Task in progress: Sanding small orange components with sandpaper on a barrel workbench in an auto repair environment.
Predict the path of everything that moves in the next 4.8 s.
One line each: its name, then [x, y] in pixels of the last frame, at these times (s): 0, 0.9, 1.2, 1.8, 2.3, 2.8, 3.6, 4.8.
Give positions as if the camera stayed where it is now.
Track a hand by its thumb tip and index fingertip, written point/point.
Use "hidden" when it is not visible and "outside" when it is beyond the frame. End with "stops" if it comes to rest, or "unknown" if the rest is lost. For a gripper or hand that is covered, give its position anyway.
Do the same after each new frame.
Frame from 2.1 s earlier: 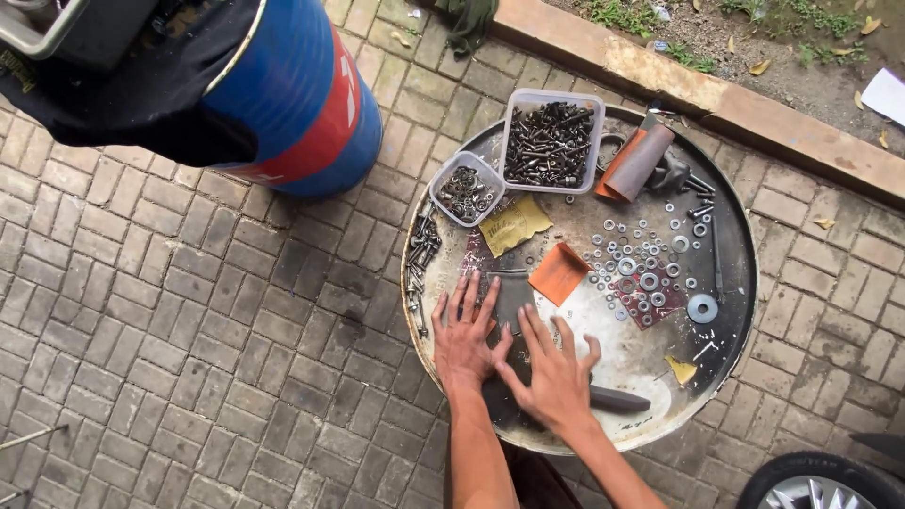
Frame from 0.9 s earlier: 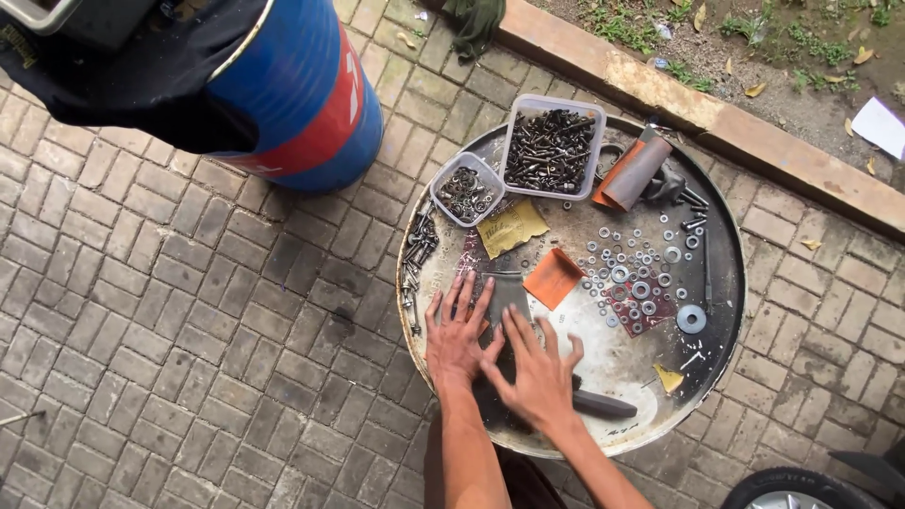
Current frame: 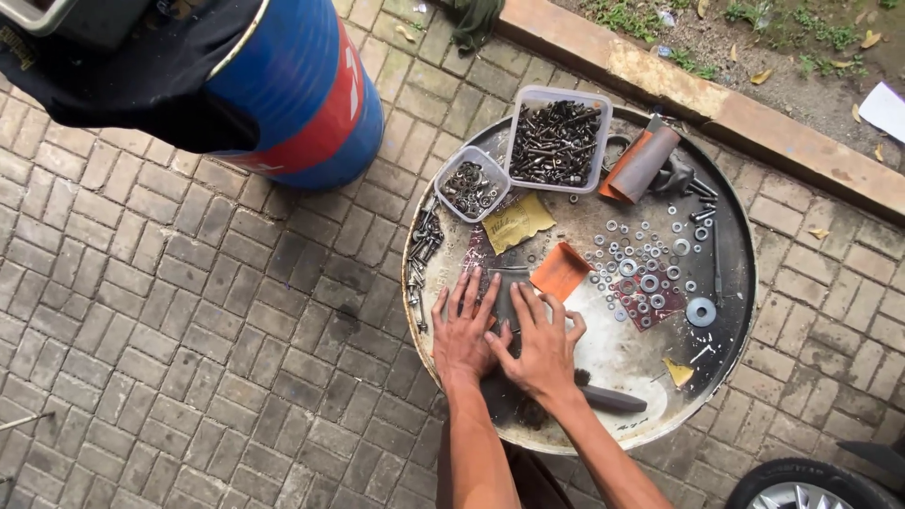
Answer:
right hand: [488, 332]/[512, 289] [487, 334]/[509, 283] [488, 351]/[512, 299] [490, 370]/[512, 323] [487, 340]/[512, 293] [492, 355]/[516, 304] [496, 370]/[515, 319] [490, 334]/[512, 290]

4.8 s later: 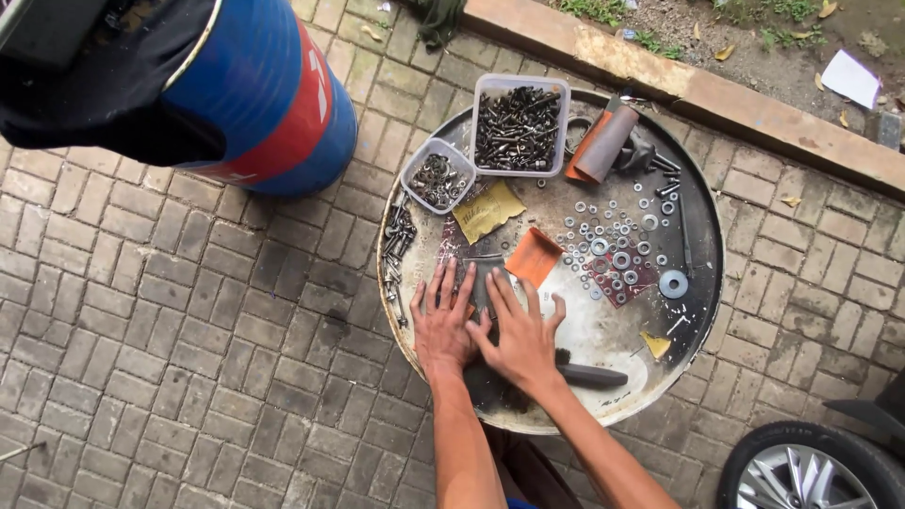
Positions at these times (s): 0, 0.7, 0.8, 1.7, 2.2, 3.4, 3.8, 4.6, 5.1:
right hand: [469, 323]/[488, 278] [469, 321]/[488, 278] [466, 334]/[486, 289] [459, 330]/[488, 292] [464, 339]/[485, 295] [475, 345]/[493, 294] [470, 333]/[489, 290] [470, 318]/[489, 270] [470, 337]/[491, 286]

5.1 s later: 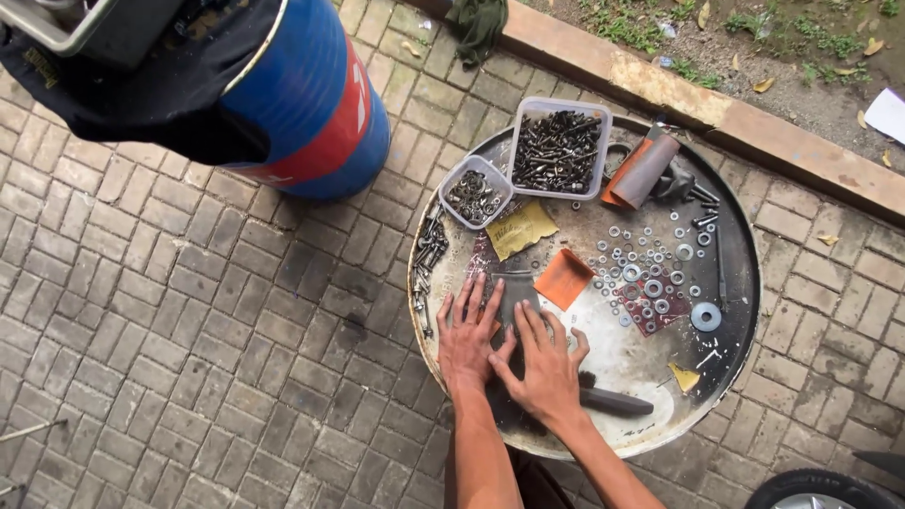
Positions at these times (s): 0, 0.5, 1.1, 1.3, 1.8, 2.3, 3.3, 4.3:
right hand: [494, 354]/[518, 304] [482, 357]/[513, 319] [481, 338]/[511, 300] [484, 362]/[512, 313] [488, 353]/[515, 304] [487, 345]/[513, 301] [491, 333]/[514, 293] [517, 313]/[514, 307]

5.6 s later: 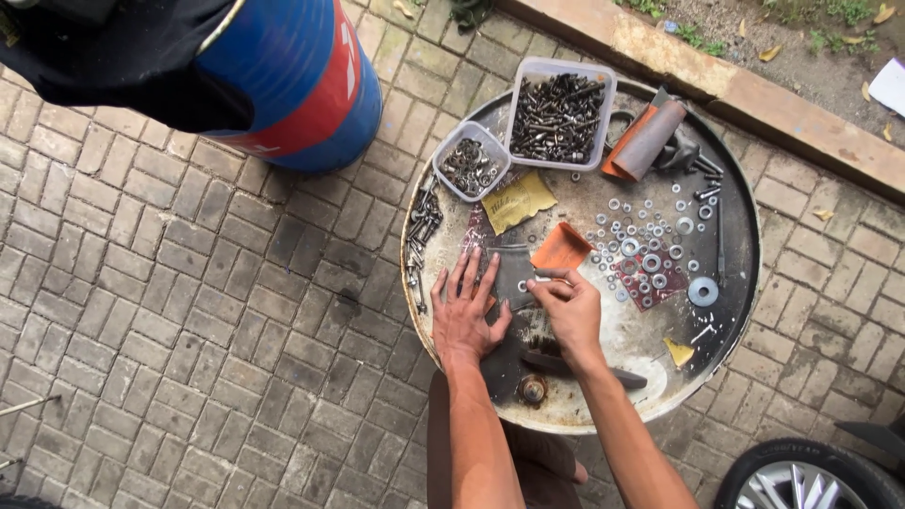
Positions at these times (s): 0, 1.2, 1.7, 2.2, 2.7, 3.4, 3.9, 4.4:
right hand: [523, 284]/[534, 271] [475, 176]/[480, 170] [455, 170]/[459, 157] [519, 105]/[553, 79] [514, 293]/[519, 277] [523, 280]/[524, 279] [506, 306]/[517, 277] [483, 310]/[516, 267]

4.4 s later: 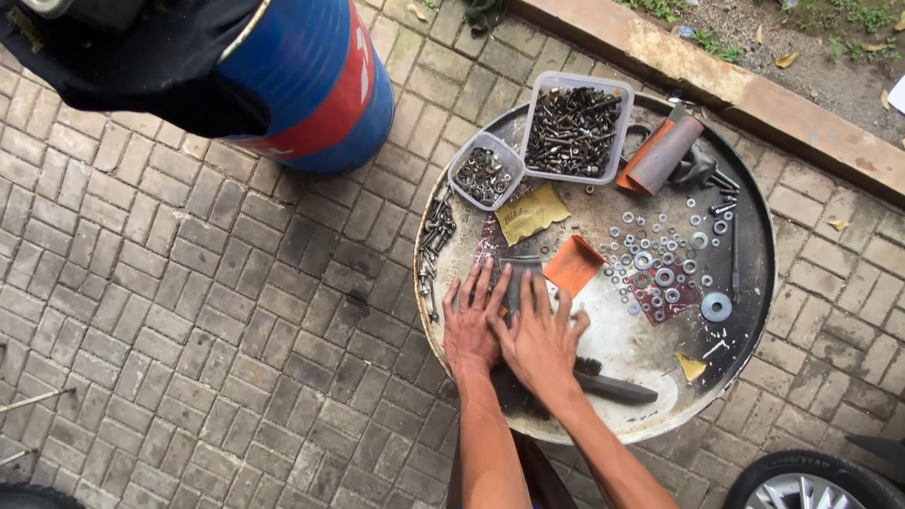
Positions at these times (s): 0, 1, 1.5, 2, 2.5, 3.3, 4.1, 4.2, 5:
small clear plastic tub of washers: [485, 173] [485, 173] [485, 173] [485, 173] [485, 173] [491, 176] [490, 181] [491, 177] [496, 191]
small metal washer: hidden hidden [602, 315] [654, 327] hidden hidden hidden hidden hidden
left hand: [514, 312]/[509, 265] [520, 314]/[514, 266] [519, 312]/[515, 266] [518, 311]/[516, 266] [525, 316]/[521, 268] [526, 324]/[517, 274] [457, 200]/[449, 194] [460, 188]/[443, 177] [465, 187]/[466, 177]
right hand: [492, 319]/[525, 277] [525, 312]/[527, 302] [603, 317]/[607, 318] [650, 335]/[653, 332] [609, 333]/[613, 329] [496, 201]/[479, 184] [482, 218]/[477, 193] [483, 217]/[478, 193] [483, 232]/[489, 214]

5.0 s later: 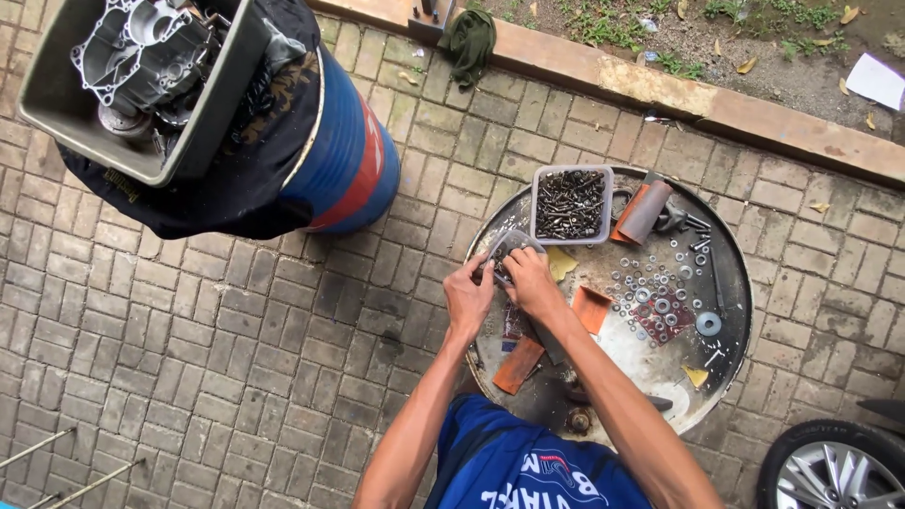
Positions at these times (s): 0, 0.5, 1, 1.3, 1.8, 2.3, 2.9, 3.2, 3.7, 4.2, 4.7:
small clear plastic tub of washers: [513, 260] [527, 297] [529, 304] stops
left hand: [490, 264]/[489, 255] [509, 300]/[512, 291] stops
right hand: [505, 287]/[508, 272] [526, 336]/[525, 308] [525, 329]/[526, 317] [520, 317]/[522, 311] [528, 327]/[521, 305] [527, 311]/[523, 300] [517, 325]/[520, 325] [511, 336]/[523, 315] [510, 324]/[514, 303] [510, 340]/[520, 321] [504, 340]/[514, 301]

